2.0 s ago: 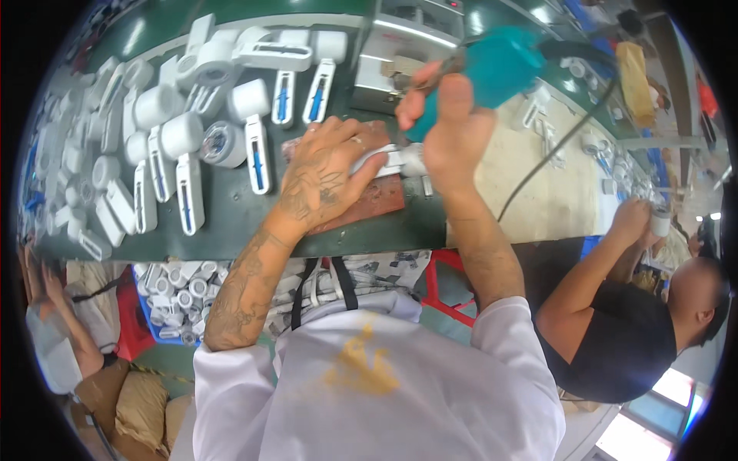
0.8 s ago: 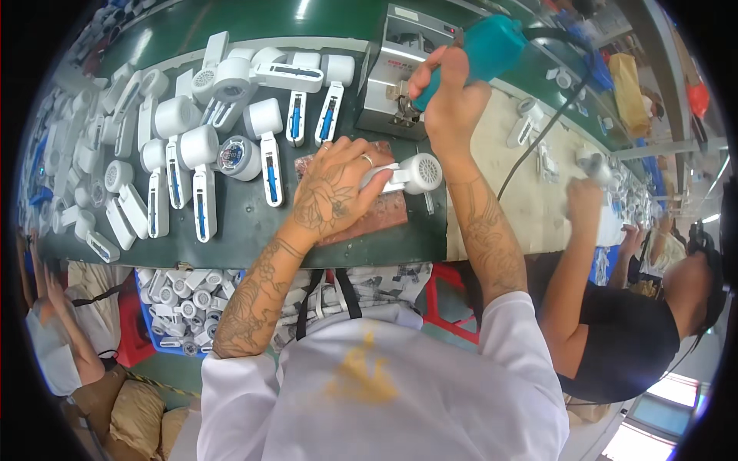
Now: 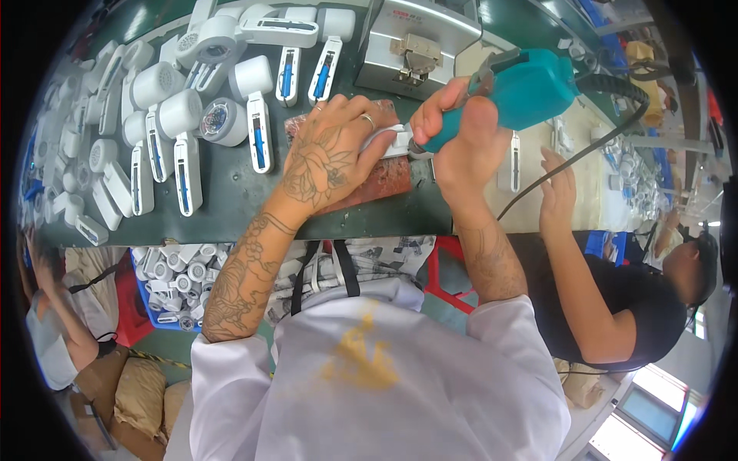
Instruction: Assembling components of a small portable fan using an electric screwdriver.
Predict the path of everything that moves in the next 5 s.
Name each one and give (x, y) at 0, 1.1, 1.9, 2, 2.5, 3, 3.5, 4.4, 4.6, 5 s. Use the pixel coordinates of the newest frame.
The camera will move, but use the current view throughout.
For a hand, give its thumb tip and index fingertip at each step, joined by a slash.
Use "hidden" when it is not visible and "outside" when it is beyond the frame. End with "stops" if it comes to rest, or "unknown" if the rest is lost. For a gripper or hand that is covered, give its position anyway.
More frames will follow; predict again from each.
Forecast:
teal electric screwdriver: (507, 99) (538, 222) (566, 263) (565, 261) (566, 217) (510, 13) (517, 54) (506, 79) (507, 81) (510, 76)
white handheld fan: (395, 141) (76, 238) hidden hidden hidden hidden hidden hidden hidden hidden
white handheld fan: (512, 156) (512, 156) (512, 156) (515, 135) (440, 152) (402, 139) (398, 139) (390, 148) (391, 148) (396, 144)
left hand: (387, 138)/(387, 123) (88, 239)/(76, 244) (520, 166)/(490, 137) (514, 158)/(489, 133) (413, 164)/(408, 148) (384, 141)/(387, 125) (386, 143)/(390, 124) (388, 144)/(391, 131) (389, 146)/(389, 131) (394, 153)/(390, 129)
right hand: (488, 103)/(443, 100) (557, 245)/(501, 194) (551, 284)/(528, 233) (555, 282)/(528, 233) (570, 241)/(510, 184) outside/(449, 2) (487, 36)/(445, 39) (518, 81)/(441, 57) (524, 89)/(439, 55) (507, 78)/(447, 58)

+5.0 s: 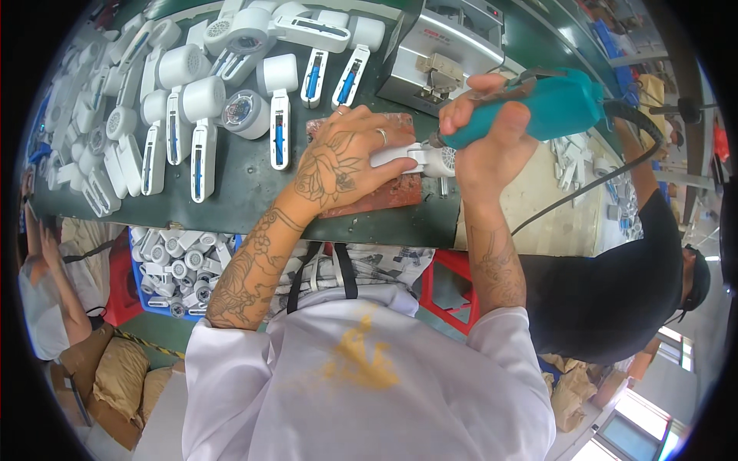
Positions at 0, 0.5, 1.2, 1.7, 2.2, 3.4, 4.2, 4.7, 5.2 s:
teal electric screwdriver: (528, 109) (514, 105) (521, 46) (534, 131) (523, 140) (536, 249) (568, 275) (581, 201) (523, 48)
white handheld fan: (555, 122) (555, 122) (555, 122) (555, 122) (555, 122) (555, 122) (553, 117) (427, 164) (420, 156)
left hand: (409, 167)/(406, 143) (404, 162)/(406, 139) (407, 163)/(407, 143) (400, 161)/(404, 138) (400, 161)/(407, 143) (155, 87)/(137, 73) (545, 132)/(539, 113) (407, 166)/(402, 150) (412, 170)/(414, 141)
right hand: (526, 113)/(471, 84) (495, 96)/(459, 98) (499, 32)/(472, 39) (523, 131)/(476, 107) (508, 145)/(465, 130) (520, 260)/(510, 221) (553, 281)/(549, 252) (597, 212)/(544, 158) (504, 30)/(469, 37)

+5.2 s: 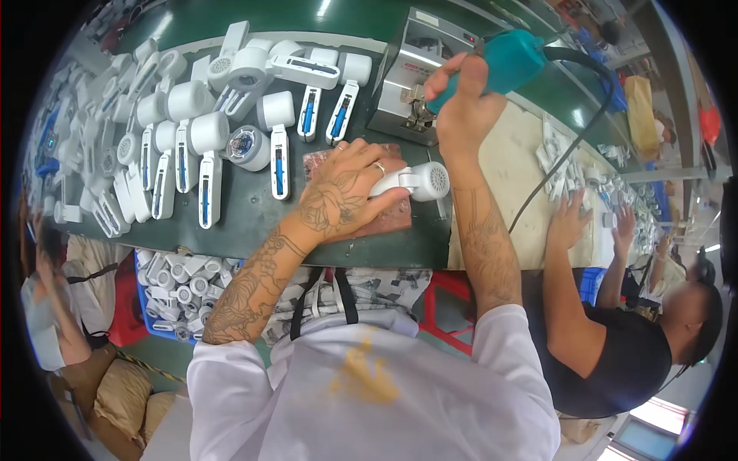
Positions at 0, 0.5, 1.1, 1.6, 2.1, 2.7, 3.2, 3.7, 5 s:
teal electric screwdriver: (491, 69) (495, 114) (481, 118) (494, 74) (494, 143) (491, 148) (532, 260) (499, 207) (449, 96)
white handheld fan: (406, 181) (403, 180) (403, 183) (408, 181) (404, 178) (400, 178) (405, 175) (109, 142) hidden
left hand: (400, 195)/(401, 167) (401, 195)/(395, 167) (399, 194)/(390, 165) (393, 186)/(397, 166) (391, 188)/(397, 161) (395, 187)/(395, 165) (391, 204)/(369, 174) (104, 147)/(122, 145) (344, 302)/(340, 297)
right hand: (470, 54)/(442, 65) (493, 106)/(445, 101) (474, 114)/(436, 120) (479, 60)/(449, 67) (500, 143)/(451, 127) (481, 151)/(443, 147) (578, 257)/(531, 206) (494, 195)/(495, 169) unknown

